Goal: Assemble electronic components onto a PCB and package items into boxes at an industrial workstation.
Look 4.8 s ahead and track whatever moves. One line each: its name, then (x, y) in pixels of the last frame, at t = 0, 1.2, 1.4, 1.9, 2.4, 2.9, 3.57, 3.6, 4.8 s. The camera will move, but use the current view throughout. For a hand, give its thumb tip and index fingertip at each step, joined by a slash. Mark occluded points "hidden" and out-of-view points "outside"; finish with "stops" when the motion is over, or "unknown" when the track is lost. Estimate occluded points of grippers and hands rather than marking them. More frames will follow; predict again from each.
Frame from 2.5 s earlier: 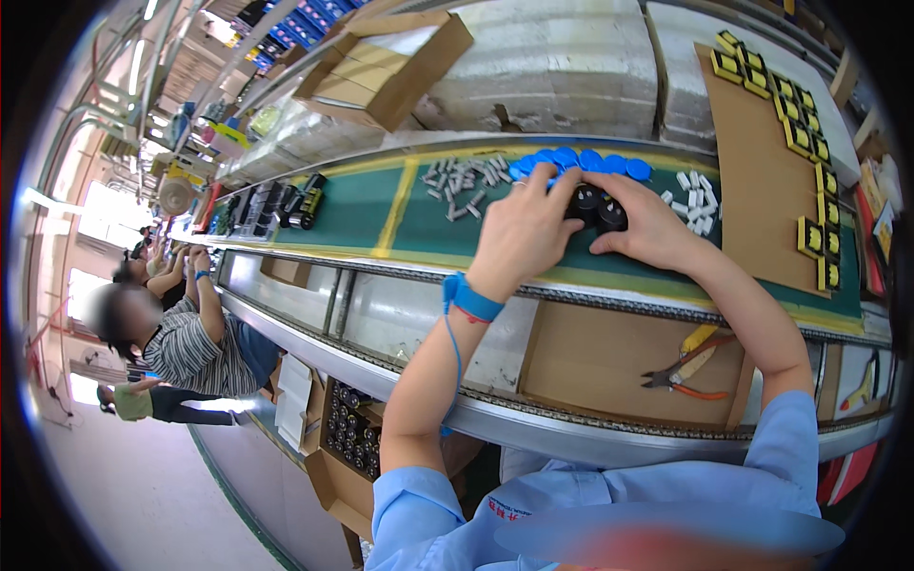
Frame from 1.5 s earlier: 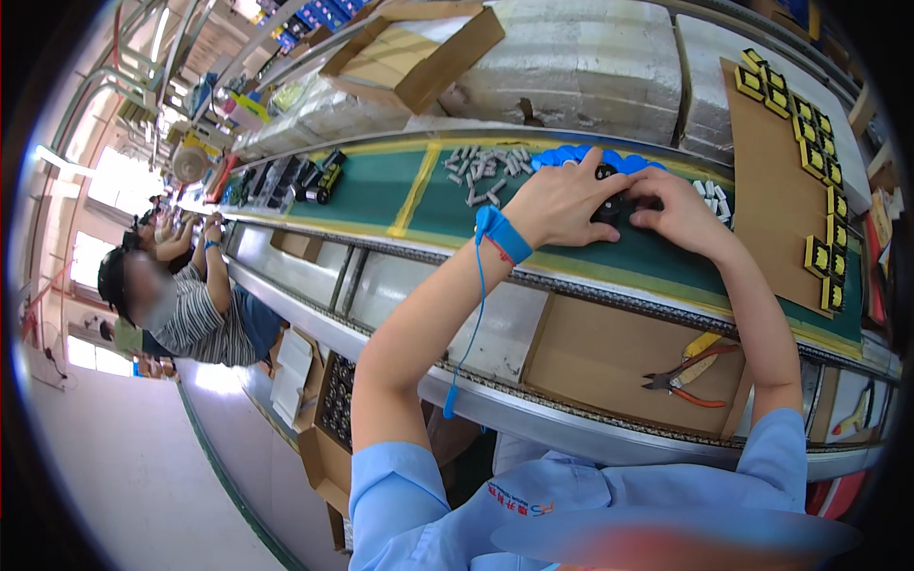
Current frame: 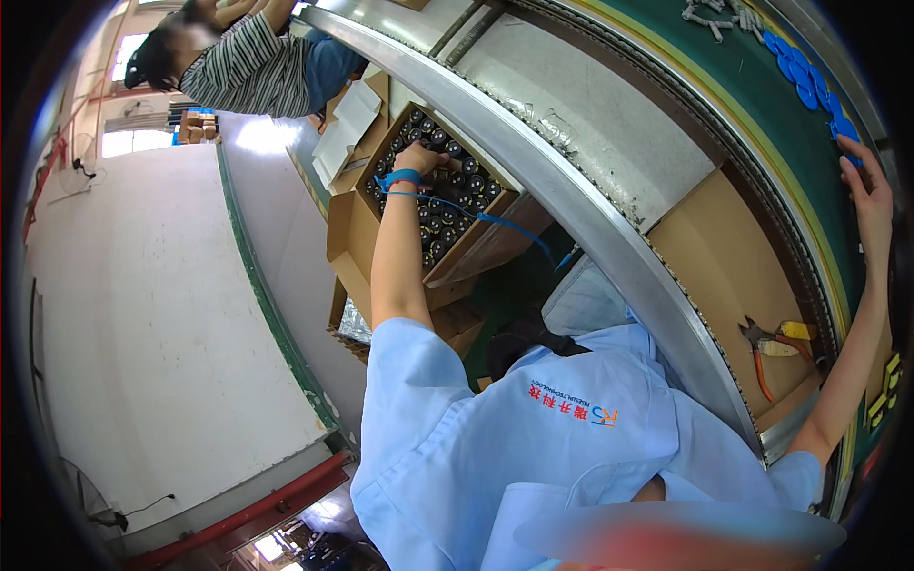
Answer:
left hand: (453, 158)/(428, 143) (448, 161)/(423, 146) (437, 150)/(418, 136) (448, 135)/(436, 123) (448, 147)/(419, 137) (450, 175)/(444, 154) (451, 187)/(434, 187) (450, 186)/(435, 186) (325, 329)/(324, 329)
right hand: (846, 163)/(841, 143) (839, 165)/(835, 145) (839, 165)/(835, 144) (839, 165)/(834, 145) (839, 165)/(834, 145) (839, 167)/(835, 146) (841, 166)/(836, 145) (841, 165)/(836, 145) (856, 136)/(850, 118)

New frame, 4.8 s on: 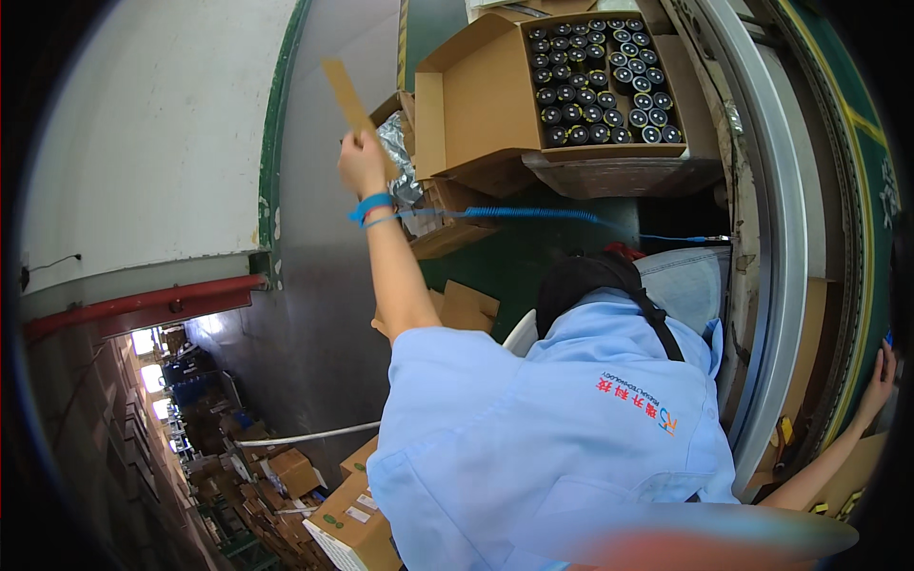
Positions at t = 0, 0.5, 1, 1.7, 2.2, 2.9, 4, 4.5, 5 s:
left hand: (368, 131)/(363, 131) (370, 177)/(351, 179) outside unknown
right hand: (881, 355)/(886, 343) (877, 362)/(880, 354) (873, 360)/(877, 353) (871, 364)/(874, 359) (871, 357)/(875, 352) stops

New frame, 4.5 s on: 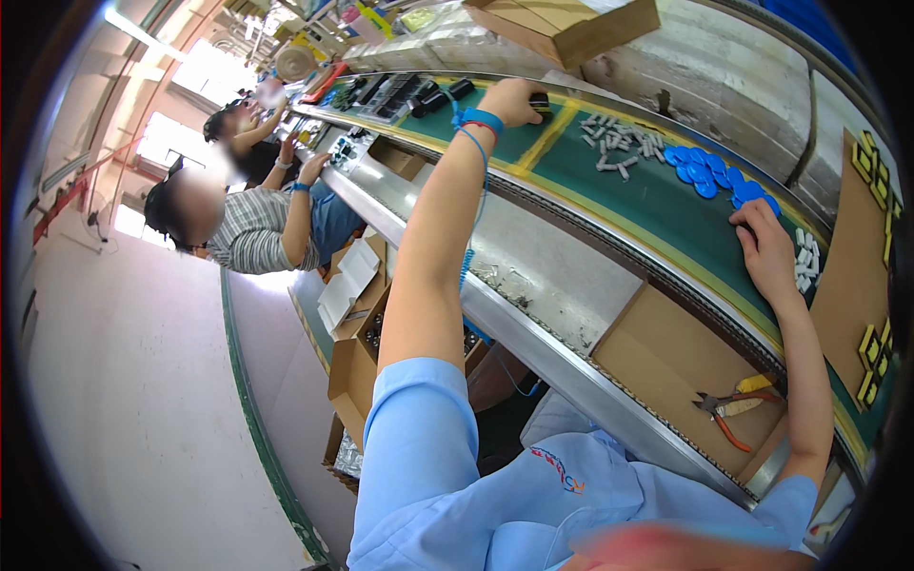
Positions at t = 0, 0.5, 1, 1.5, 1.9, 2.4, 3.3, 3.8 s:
pair of black capacitors: (536, 103) (533, 120) (473, 226) (416, 332) (428, 343) (433, 348) (431, 337) hidden
left hand: (538, 121)/(545, 95) (541, 140)/(529, 119) (475, 181)/(460, 148) (420, 347)/(410, 327) (431, 357)/(424, 336) (428, 362)/(426, 341) (426, 337)/(427, 332) (417, 342)/(406, 329)

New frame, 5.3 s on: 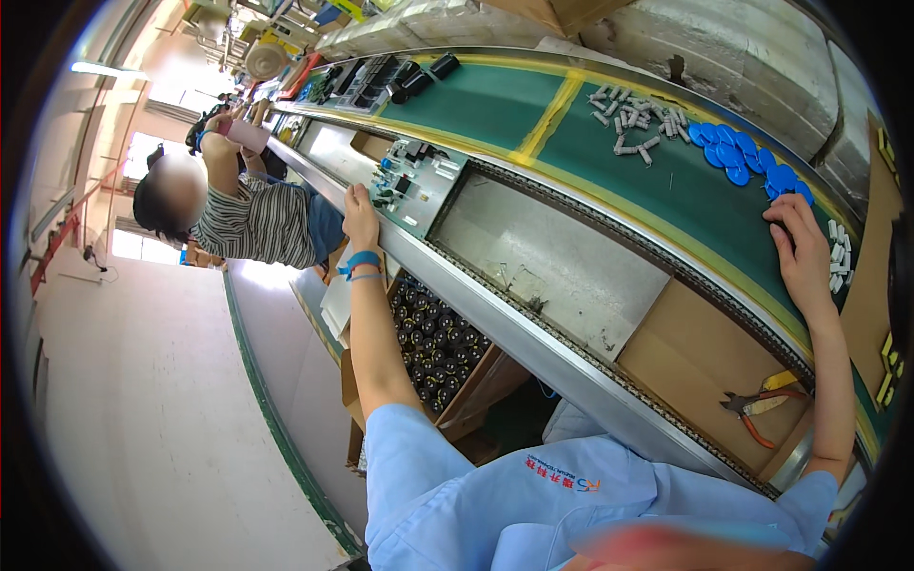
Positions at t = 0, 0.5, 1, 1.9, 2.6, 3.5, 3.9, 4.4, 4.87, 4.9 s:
green circuit board: (414, 186) (522, 244) (630, 308) stops
large black capacitor: (444, 66) (444, 66) (444, 66) (445, 73) (578, 243) (720, 347) (704, 346) (691, 350) stops
large black capacitor: (416, 83) (416, 83) (416, 83) (409, 76) (532, 316) (580, 477) (587, 456) (599, 457) (646, 359) (648, 358)
left hand: (359, 184)/(353, 185) (440, 227)/(436, 210) (500, 173)/(490, 148) (451, 76)/(425, 78) (512, 213)/(585, 262) (583, 463)/(601, 459) (575, 439)/(602, 440) (580, 431)/(625, 443) (585, 458)/(627, 432) (583, 455)/(624, 429)
right hand: (779, 228)/(776, 219) (779, 227)/(775, 217) (779, 227)/(775, 216) (783, 230)/(778, 223) (781, 231)/(777, 218) (724, 359)/(717, 318) (714, 361)/(716, 321) (649, 460)/(640, 406) (686, 372)/(656, 351) (685, 371)/(657, 349)

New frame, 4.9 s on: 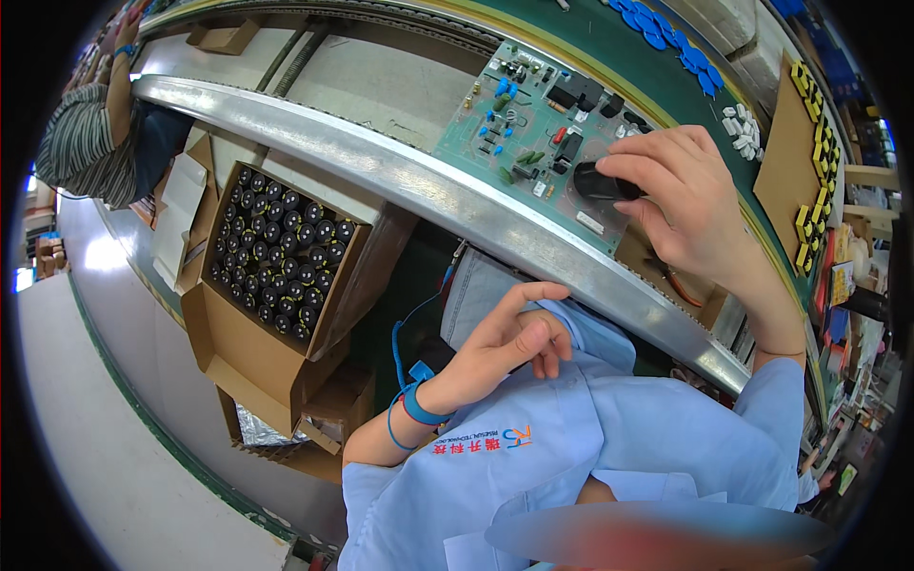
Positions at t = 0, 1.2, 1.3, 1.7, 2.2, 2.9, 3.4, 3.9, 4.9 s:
large black capacitor: hidden outside outside outside (229, 70) (215, 274) (239, 256) (238, 258) (238, 264)
blue disc component: hidden hidden hidden hidden hidden (691, 62) (678, 54) (677, 59) (642, 120)
left hand: (542, 326)/(565, 292) outside outside outside (232, 77)/(203, 63) (222, 267)/(215, 261) (253, 267)/(231, 252) (252, 273)/(235, 260) (213, 264)/(227, 237)
right hand: (637, 206)/(615, 170) (683, 133)/(680, 98) (679, 131)/(674, 99) (682, 131)/(676, 102) (680, 104)/(670, 87) (690, 61)/(690, 30) (682, 61)/(679, 40) (674, 68)/(675, 48) (660, 118)/(654, 108)

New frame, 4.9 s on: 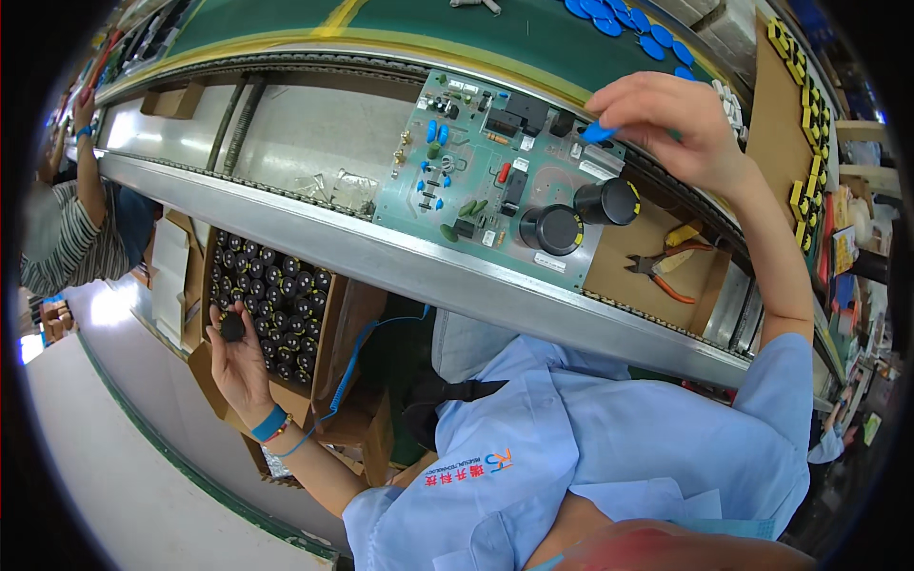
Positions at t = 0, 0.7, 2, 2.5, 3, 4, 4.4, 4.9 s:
large black capacitor: (231, 327) (258, 323) (628, 236) (591, 237) (575, 235) (575, 235) hidden hidden
blue disc component: (597, 133) (581, 144) (659, 175) stops
left hand: (208, 334)/(216, 307) (228, 332)/(232, 288) (434, 255)/(406, 221) (401, 211)/(366, 175) (393, 224)/(369, 190) (492, 244)/(491, 217) (502, 258)/(504, 233) (512, 261)/(506, 240)
right hand: (618, 124)/(610, 114) (614, 146)/(602, 138) (647, 280)/(639, 252) (619, 276)/(610, 238) (692, 118)/(695, 104) (679, 156)/(672, 138) (588, 255)/(587, 232) (578, 244)/(584, 230)

